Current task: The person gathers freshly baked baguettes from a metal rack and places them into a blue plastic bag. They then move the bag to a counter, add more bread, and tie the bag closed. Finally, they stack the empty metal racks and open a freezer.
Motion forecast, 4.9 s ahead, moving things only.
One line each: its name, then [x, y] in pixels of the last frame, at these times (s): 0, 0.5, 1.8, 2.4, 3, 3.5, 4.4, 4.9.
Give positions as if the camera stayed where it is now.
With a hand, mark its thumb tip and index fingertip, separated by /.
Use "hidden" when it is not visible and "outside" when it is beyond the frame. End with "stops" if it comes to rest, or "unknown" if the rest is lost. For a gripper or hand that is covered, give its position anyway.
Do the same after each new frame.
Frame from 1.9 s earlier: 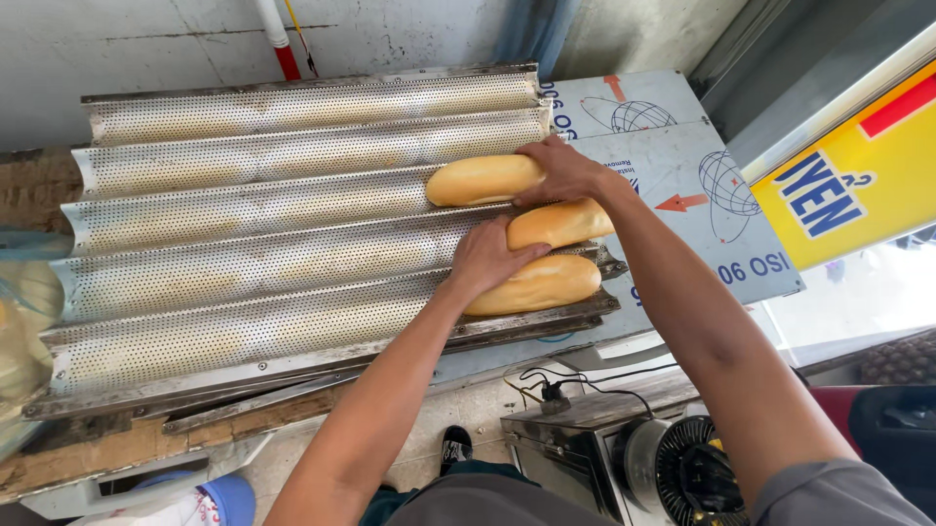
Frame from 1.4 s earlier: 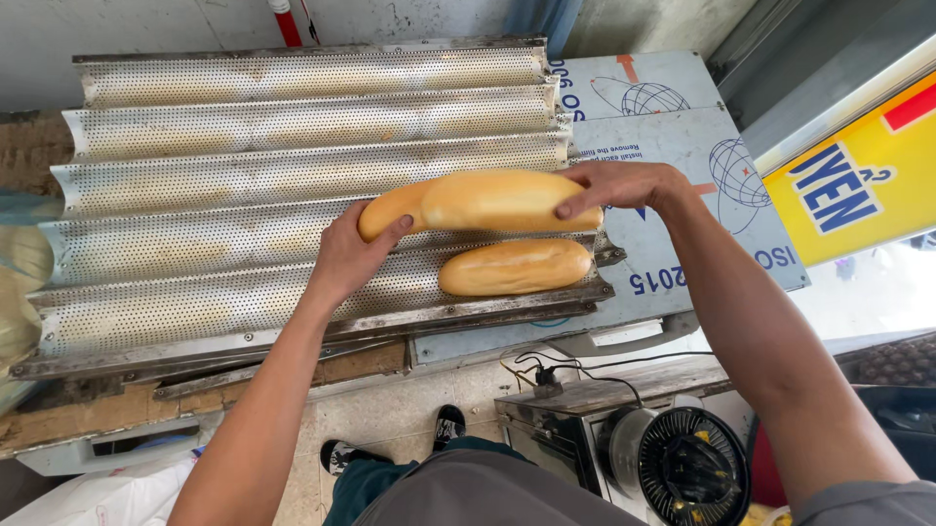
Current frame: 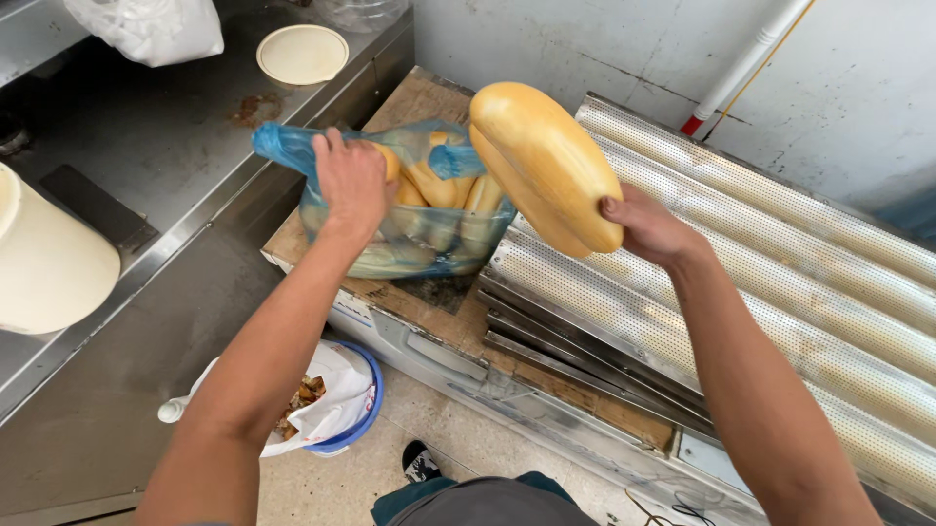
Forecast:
blue plastic bag: [409, 212] [381, 213] [408, 190] [385, 150] [323, 233] outside hidden hidden
golden baguette: [553, 158] [405, 121] [414, 128] hidden hidden hidden hidden hidden
golden baguette: [524, 197] [384, 170] [376, 153] hidden hidden hidden hidden hidden
left hand: [403, 187]/[367, 170] [346, 234]/[323, 237] [296, 122]/[299, 138] [245, 26]/[254, 51] [94, 194]/[106, 206] outside unknown
right hand: [611, 203]/[577, 186] [460, 150]/[427, 161] [483, 131]/[486, 112] [431, 10]/outside [266, 70]/[258, 72] outside unknown

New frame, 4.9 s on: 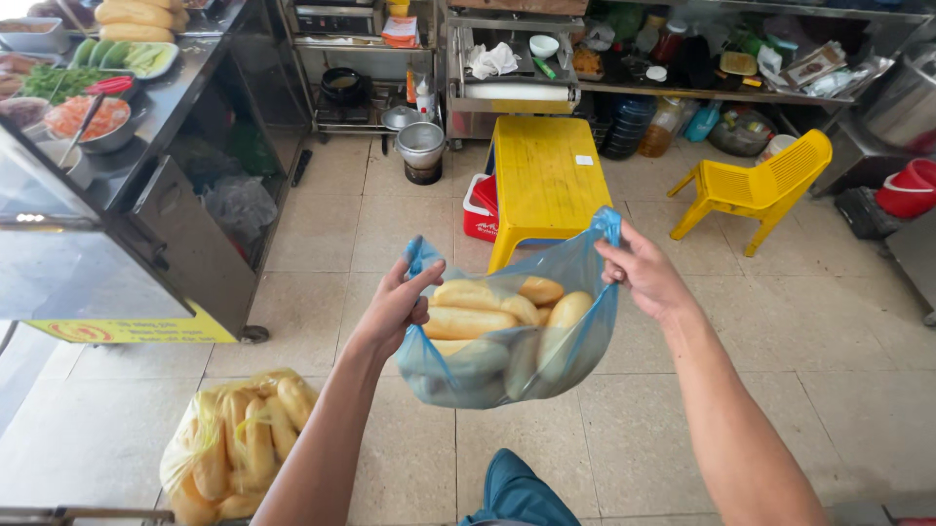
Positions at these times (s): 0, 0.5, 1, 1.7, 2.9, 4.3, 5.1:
blue plastic bag: [505, 333] [544, 179] [563, 135] [563, 161] stops
pair of baguettes: hidden hidden hidden hidden outside outside [543, 96]
pair of baguettes: hidden hidden hidden hidden outside outside [566, 138]
left hand: [439, 268]/[433, 267] [514, 94]/[510, 106] [548, 47]/[547, 58] [543, 99]/[539, 102] outside outside [535, 86]/[541, 108]
right hand: [599, 248]/[595, 232] [610, 109]/[609, 102] [619, 93]/[631, 83] [617, 110]/[642, 108] outside outside [569, 138]/[567, 141]

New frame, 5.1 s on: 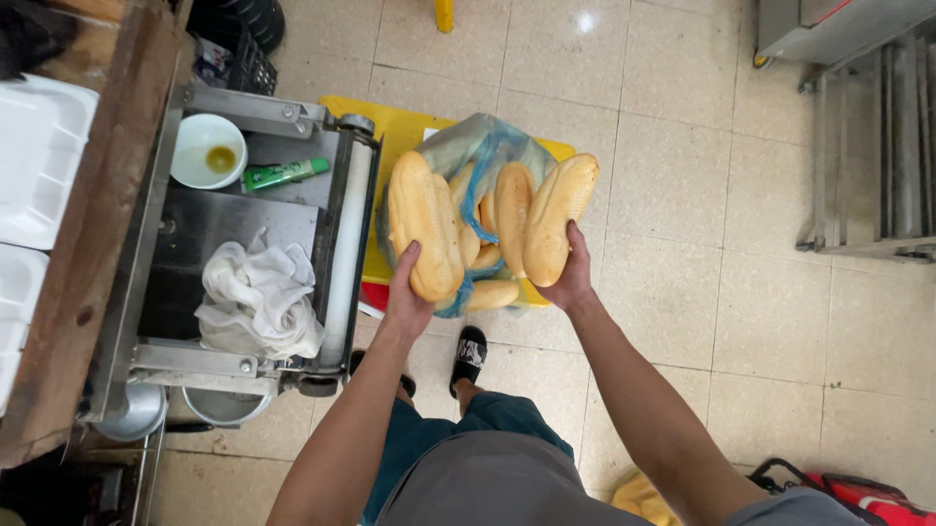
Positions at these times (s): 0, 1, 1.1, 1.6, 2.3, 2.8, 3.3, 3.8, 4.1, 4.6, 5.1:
blue plastic bag: [480, 205] [480, 205] [480, 205] [480, 205] [480, 205] [480, 205] [477, 205] [486, 204] [486, 203] [489, 180] [480, 191]
pair of baguettes: [424, 226] [433, 238] [430, 232] [437, 224] [327, 146] [322, 126] [427, 137] [527, 178] hidden hidden hidden
pair of baguettes: [544, 219] [510, 244] [511, 242] [547, 322] [453, 222] [418, 178] hidden hidden hidden hidden hidden
left hand: [414, 244]/[433, 233] [414, 254]/[435, 242] [410, 248]/[435, 234] [412, 242]/[443, 225] [271, 188]/[330, 165] [268, 163]/[325, 141] [411, 162]/[423, 157] [537, 221]/[518, 166] [438, 251]/[412, 216] [398, 190]/[395, 175] [399, 108]/[418, 97]
right hand: [572, 223]/[534, 213] [540, 256]/[505, 232] [544, 255]/[511, 232] [573, 333]/[546, 317] [451, 241]/[458, 213] [398, 233]/[419, 199] [491, 201]/[498, 203] [597, 109]/[581, 112] [619, 111]/[602, 113] [581, 81]/[566, 80] [517, 164]/[502, 146]

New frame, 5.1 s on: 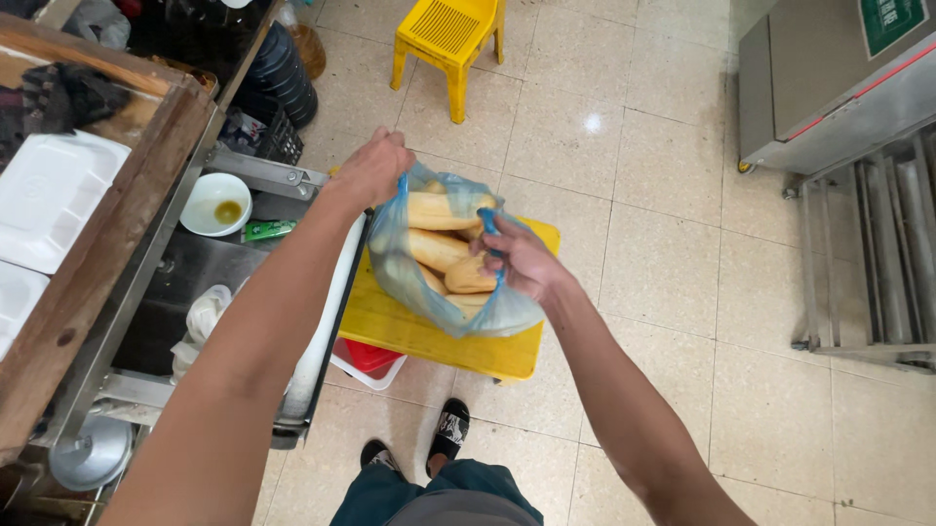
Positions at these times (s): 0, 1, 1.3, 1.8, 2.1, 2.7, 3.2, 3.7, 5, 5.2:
blue plastic bag: [450, 256] [444, 283] [414, 300] [409, 290] [409, 290] [409, 290] [409, 290] [422, 280] [451, 277] [450, 277]
pair of baguettes: hidden outside outside outside outside outside [202, 192] [499, 267] stops
left hand: [385, 178]/[403, 170] [176, 245]/[180, 220] outside outside outside outside [140, 194]/[189, 181] [430, 323]/[421, 326] [455, 325]/[449, 309] [428, 304]/[412, 296]
right hand: [482, 233]/[472, 217] [492, 275]/[499, 281] [425, 271]/[440, 264] outside outside outside [221, 254]/[216, 225] [513, 297]/[490, 277] [509, 325]/[520, 289] [504, 316]/[521, 296]

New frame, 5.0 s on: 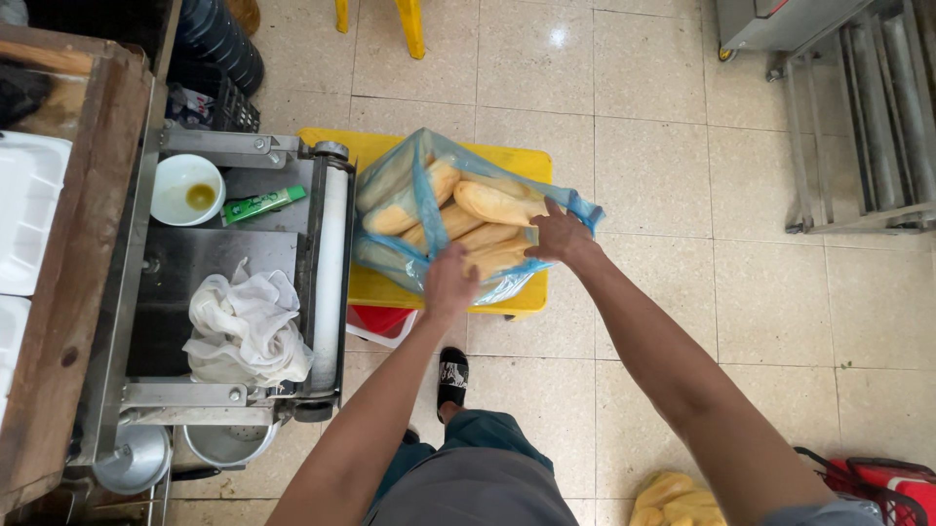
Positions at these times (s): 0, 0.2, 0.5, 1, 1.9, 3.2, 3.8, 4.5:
blue plastic bag: [461, 219] [458, 219] [466, 220] [463, 246] outside outside outside outside
left hand: [475, 266]/[465, 252] [441, 251]/[423, 246] [406, 187]/[416, 191] [386, 170]/[391, 187] unknown
right hand: [527, 257]/[531, 219] [522, 249]/[535, 225] [559, 246]/[553, 231] [560, 84]/[555, 85] unknown

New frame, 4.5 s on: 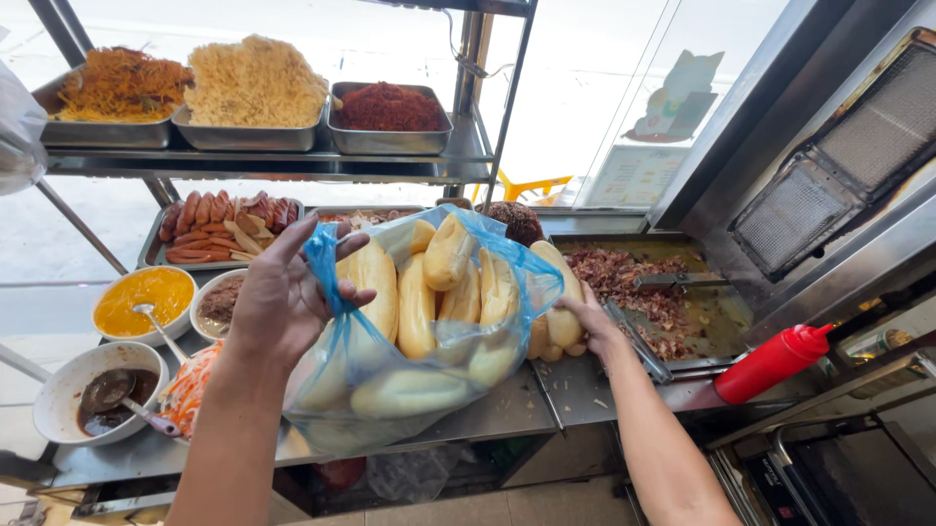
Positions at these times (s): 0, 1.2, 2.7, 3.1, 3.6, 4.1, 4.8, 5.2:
blue plastic bag: [417, 321] [435, 311] [437, 307] [436, 309] [425, 338] [428, 319] [415, 306] [422, 306]
golden baguette: [557, 295] [424, 324] hidden hidden hidden hidden hidden hidden
bunch of baguettes: [560, 336] [560, 336] [558, 252] [551, 316] [418, 247] [384, 272] hidden hidden
pair of baguettes: [536, 332] [536, 332] [536, 332] [536, 332] [536, 332] [523, 314] [513, 301] [513, 302]
left hand: [304, 215]/[341, 221] [313, 183]/[340, 202] [326, 213]/[339, 217] [319, 212]/[337, 215] [330, 204]/[354, 233] [305, 202]/[318, 190] [289, 204]/[292, 205] [289, 208]/[298, 213]
right hand: [554, 304]/[579, 276] [455, 322]/[436, 306] [557, 253]/[557, 250] [549, 300]/[553, 309] [468, 287]/[469, 255] [409, 255]/[394, 227] [515, 304]/[508, 307] [515, 303]/[504, 311]

